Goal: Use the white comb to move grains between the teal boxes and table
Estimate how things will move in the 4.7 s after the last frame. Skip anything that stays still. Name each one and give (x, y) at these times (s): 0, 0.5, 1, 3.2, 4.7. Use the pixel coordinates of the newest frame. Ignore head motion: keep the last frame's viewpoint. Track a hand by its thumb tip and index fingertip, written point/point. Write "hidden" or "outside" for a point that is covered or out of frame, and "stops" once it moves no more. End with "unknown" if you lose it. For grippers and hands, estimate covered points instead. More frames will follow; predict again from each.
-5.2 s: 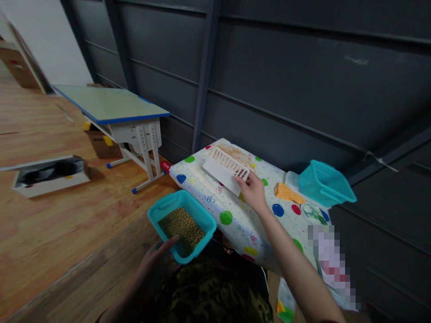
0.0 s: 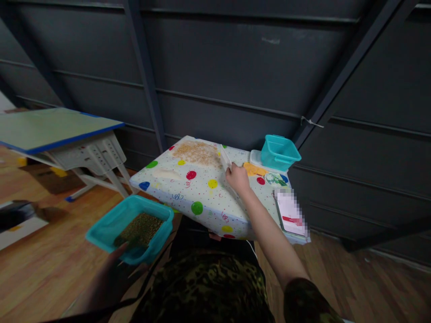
white slotted comb: (226, 161) (223, 158) (213, 160) (207, 163) (205, 167)
right hand: (230, 169)/(229, 170) (227, 168)/(226, 169) (219, 171)/(219, 172) (220, 165)/(219, 166) (217, 170)/(214, 169)

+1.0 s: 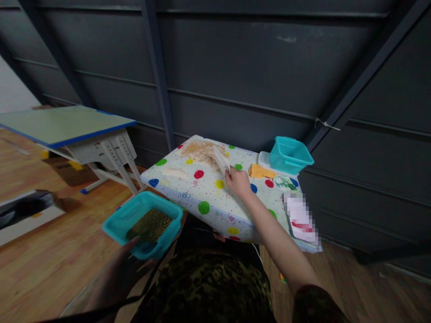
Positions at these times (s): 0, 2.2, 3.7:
white slotted comb: (221, 161) (215, 163) (213, 167)

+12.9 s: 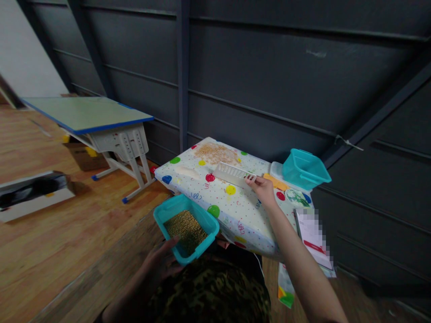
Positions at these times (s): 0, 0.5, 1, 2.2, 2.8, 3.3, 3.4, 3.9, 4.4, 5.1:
white slotted comb: (234, 175) (236, 175) (234, 175) (227, 180) (226, 180) (227, 178) (226, 179) (225, 184) (225, 186) (229, 199)
right hand: (245, 177)/(250, 186) (245, 177)/(253, 188) (243, 180)/(249, 188) (240, 184)/(243, 191) (238, 184)/(242, 191) (238, 183)/(242, 190) (238, 184)/(241, 191) (235, 189)/(235, 190) (233, 189)/(233, 190) (234, 202)/(245, 195)

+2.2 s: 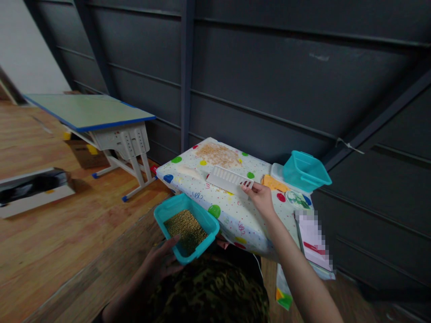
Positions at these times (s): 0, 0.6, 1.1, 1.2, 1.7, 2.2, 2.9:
white slotted comb: (228, 180) (227, 181) (229, 179) (227, 180) (226, 184) (226, 186) (230, 199)
right hand: (241, 185)/(243, 191) (239, 185)/(243, 192) (240, 183)/(243, 190) (239, 184)/(242, 192) (236, 189)/(235, 191) (234, 189)/(233, 190) (235, 202)/(246, 196)

